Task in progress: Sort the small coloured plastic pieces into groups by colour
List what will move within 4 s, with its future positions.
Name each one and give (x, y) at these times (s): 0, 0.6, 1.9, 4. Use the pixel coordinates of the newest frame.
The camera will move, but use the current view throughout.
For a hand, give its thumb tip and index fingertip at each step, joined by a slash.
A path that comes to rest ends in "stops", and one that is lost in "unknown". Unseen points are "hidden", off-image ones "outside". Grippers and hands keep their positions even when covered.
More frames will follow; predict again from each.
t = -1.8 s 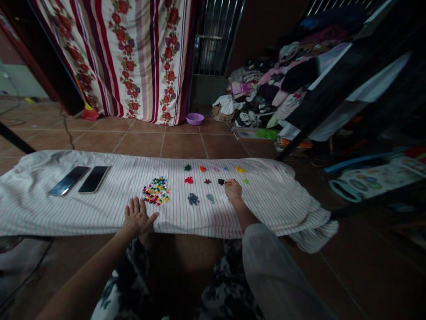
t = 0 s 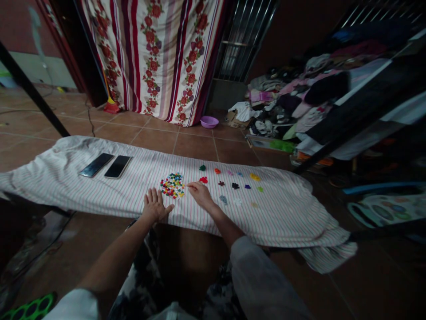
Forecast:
right hand: (191, 188)/(186, 187) (171, 189)/(167, 189) (179, 190)/(175, 187) unknown

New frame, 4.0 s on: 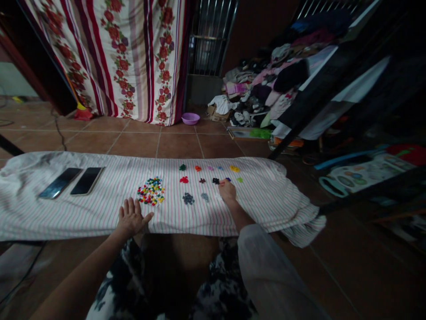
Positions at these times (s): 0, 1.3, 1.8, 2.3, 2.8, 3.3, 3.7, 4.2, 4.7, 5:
small dark blue plastic piece: hidden hidden hidden hidden hidden (149, 186) (177, 182) (199, 181) (222, 184) (220, 183)

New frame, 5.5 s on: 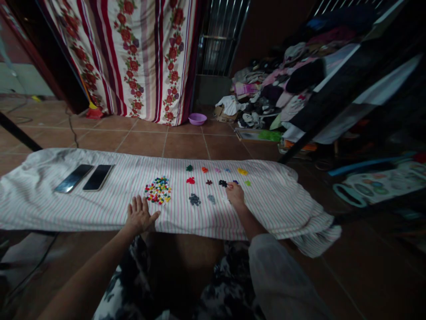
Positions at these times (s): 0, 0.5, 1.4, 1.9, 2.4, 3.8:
right hand: (228, 189)/(226, 185) (209, 180)/(205, 179) (164, 182)/(162, 182) (161, 180)/(163, 180) (163, 181)/(162, 183) (169, 187)/(169, 186)

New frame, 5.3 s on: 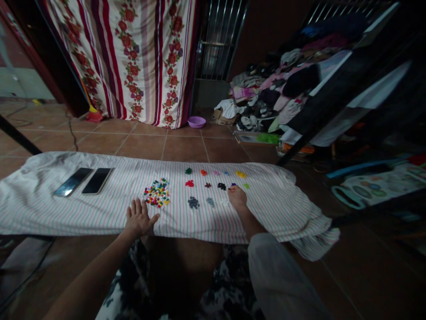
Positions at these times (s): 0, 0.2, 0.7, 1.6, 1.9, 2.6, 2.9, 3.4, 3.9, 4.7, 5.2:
small grey plastic piece: hidden hidden hidden hidden (163, 182) (169, 181) (176, 186) (189, 193) (199, 202) stops
right hand: (231, 191)/(229, 190) (230, 191)/(226, 189) (232, 191)/(228, 188) (166, 182)/(162, 183) (165, 184)/(162, 185) (170, 183)/(168, 182) (177, 188)/(176, 187) (188, 193)/(188, 192) (200, 204)/(196, 202) (201, 210)/(198, 206) unknown

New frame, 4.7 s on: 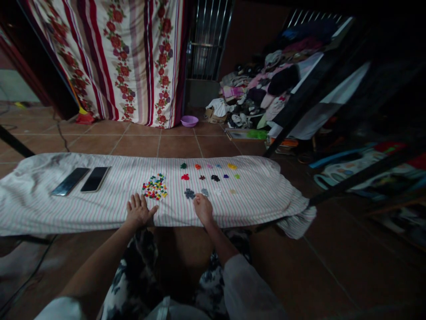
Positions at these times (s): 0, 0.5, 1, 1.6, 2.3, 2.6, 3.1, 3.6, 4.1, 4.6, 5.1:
small brown plastic piece: hidden hidden hidden hidden hidden hidden (157, 190) (172, 185) (186, 180) (206, 175) (202, 177)

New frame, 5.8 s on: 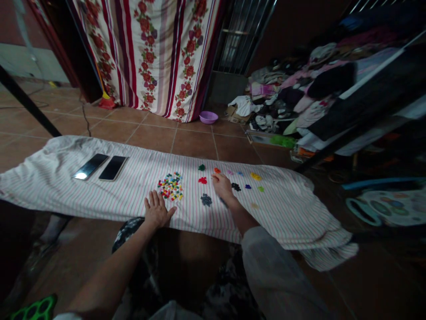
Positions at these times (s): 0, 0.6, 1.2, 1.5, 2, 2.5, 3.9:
small brown plastic piece: hidden hidden (171, 188) (178, 185) (215, 181) (221, 180) hidden
right hand: (215, 179)/(209, 177) (172, 191)/(171, 192) (173, 189)/(172, 191) (180, 188)/(177, 187) (217, 184)/(211, 180) (226, 184)/(219, 180) (178, 185)/(174, 186)

